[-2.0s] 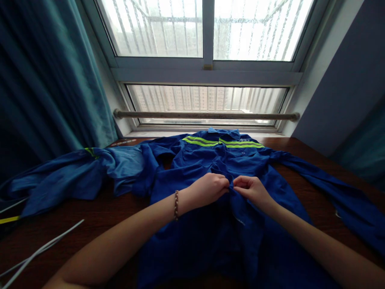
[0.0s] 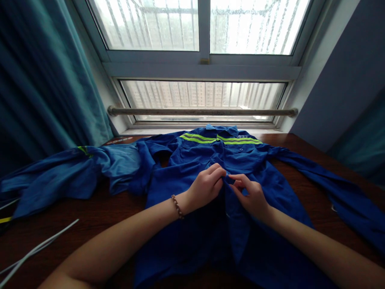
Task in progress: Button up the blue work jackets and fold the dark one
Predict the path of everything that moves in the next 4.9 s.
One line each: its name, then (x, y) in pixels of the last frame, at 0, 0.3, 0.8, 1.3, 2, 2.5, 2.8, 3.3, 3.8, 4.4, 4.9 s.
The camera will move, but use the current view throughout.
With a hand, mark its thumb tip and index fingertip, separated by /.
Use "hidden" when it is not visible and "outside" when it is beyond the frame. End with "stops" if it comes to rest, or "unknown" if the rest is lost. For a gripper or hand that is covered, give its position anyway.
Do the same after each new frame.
left hand: (222, 178)/(227, 179) (215, 169)/(220, 169) (213, 172)/(218, 171) (224, 194)/(225, 192) (224, 194)/(225, 190) (225, 190)/(223, 185) (223, 191)/(223, 186) (222, 191)/(223, 189) (228, 179)/(226, 184) (225, 179)/(222, 178) (228, 182)/(222, 176)
right hand: (230, 187)/(229, 178) (229, 186)/(228, 177) (235, 177)/(240, 171) (230, 184)/(232, 177) (227, 187)/(227, 188) (231, 178)/(228, 187) (227, 186)/(226, 187) (228, 185)/(227, 187) (227, 187)/(228, 188) (228, 184)/(231, 184) (228, 182)/(230, 191)

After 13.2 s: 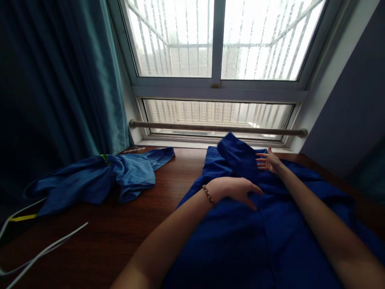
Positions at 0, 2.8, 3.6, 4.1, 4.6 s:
dark blue work jacket: (262, 217) (261, 224) (255, 217) (244, 201) (248, 209)
left hand: (255, 199)/(261, 189) (216, 167)/(214, 158) (204, 163)/(201, 160) (200, 135)/(197, 133) (178, 176)/(176, 167)
right hand: (268, 147)/(258, 154) (338, 186)/(333, 183) (295, 167)/(305, 169) unknown

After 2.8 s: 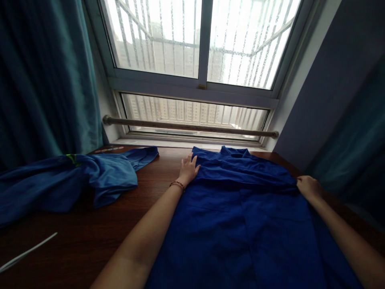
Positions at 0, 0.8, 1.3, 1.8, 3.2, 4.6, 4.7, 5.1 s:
dark blue work jacket: (242, 215) (245, 201) (230, 190) (256, 182) (225, 223) (255, 219) (274, 222) (326, 216)
left hand: (202, 166)/(200, 157) (190, 163)/(187, 160) (187, 135)/(184, 133) (164, 174)/(162, 166) (118, 266)/(119, 273) (131, 256)/(148, 235) stops
right hand: (299, 178)/(296, 176) (269, 164)/(277, 165) unknown

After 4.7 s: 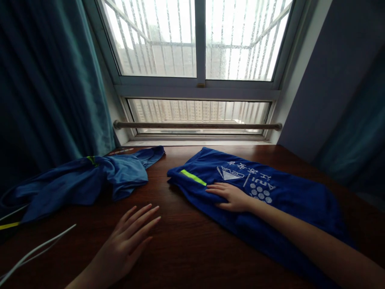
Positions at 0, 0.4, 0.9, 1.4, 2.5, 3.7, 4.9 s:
dark blue work jacket: (262, 199) (307, 191) (307, 186) (287, 179) stops
light blue work jacket: (93, 179) (93, 179) (93, 179) (90, 180) (216, 194) (215, 229) (211, 202)
left hand: (147, 236)/(160, 219) (147, 237)/(161, 221) (147, 235)/(159, 223) (119, 190)/(121, 180) (188, 208)/(190, 200) (211, 218)/(199, 196) (181, 172)/(179, 160)
right hand: (218, 208)/(207, 191) (256, 174)/(253, 164) (266, 167)/(265, 160) (266, 169)/(266, 161) unknown

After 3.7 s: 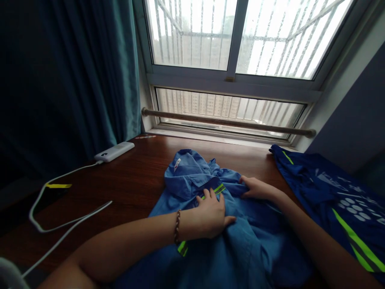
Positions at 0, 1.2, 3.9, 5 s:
light blue work jacket: (232, 229) (225, 201) (217, 209) (221, 206)
left hand: (236, 218)/(222, 193) (202, 165)/(201, 153) (219, 158)/(219, 152) (219, 162)/(218, 159)

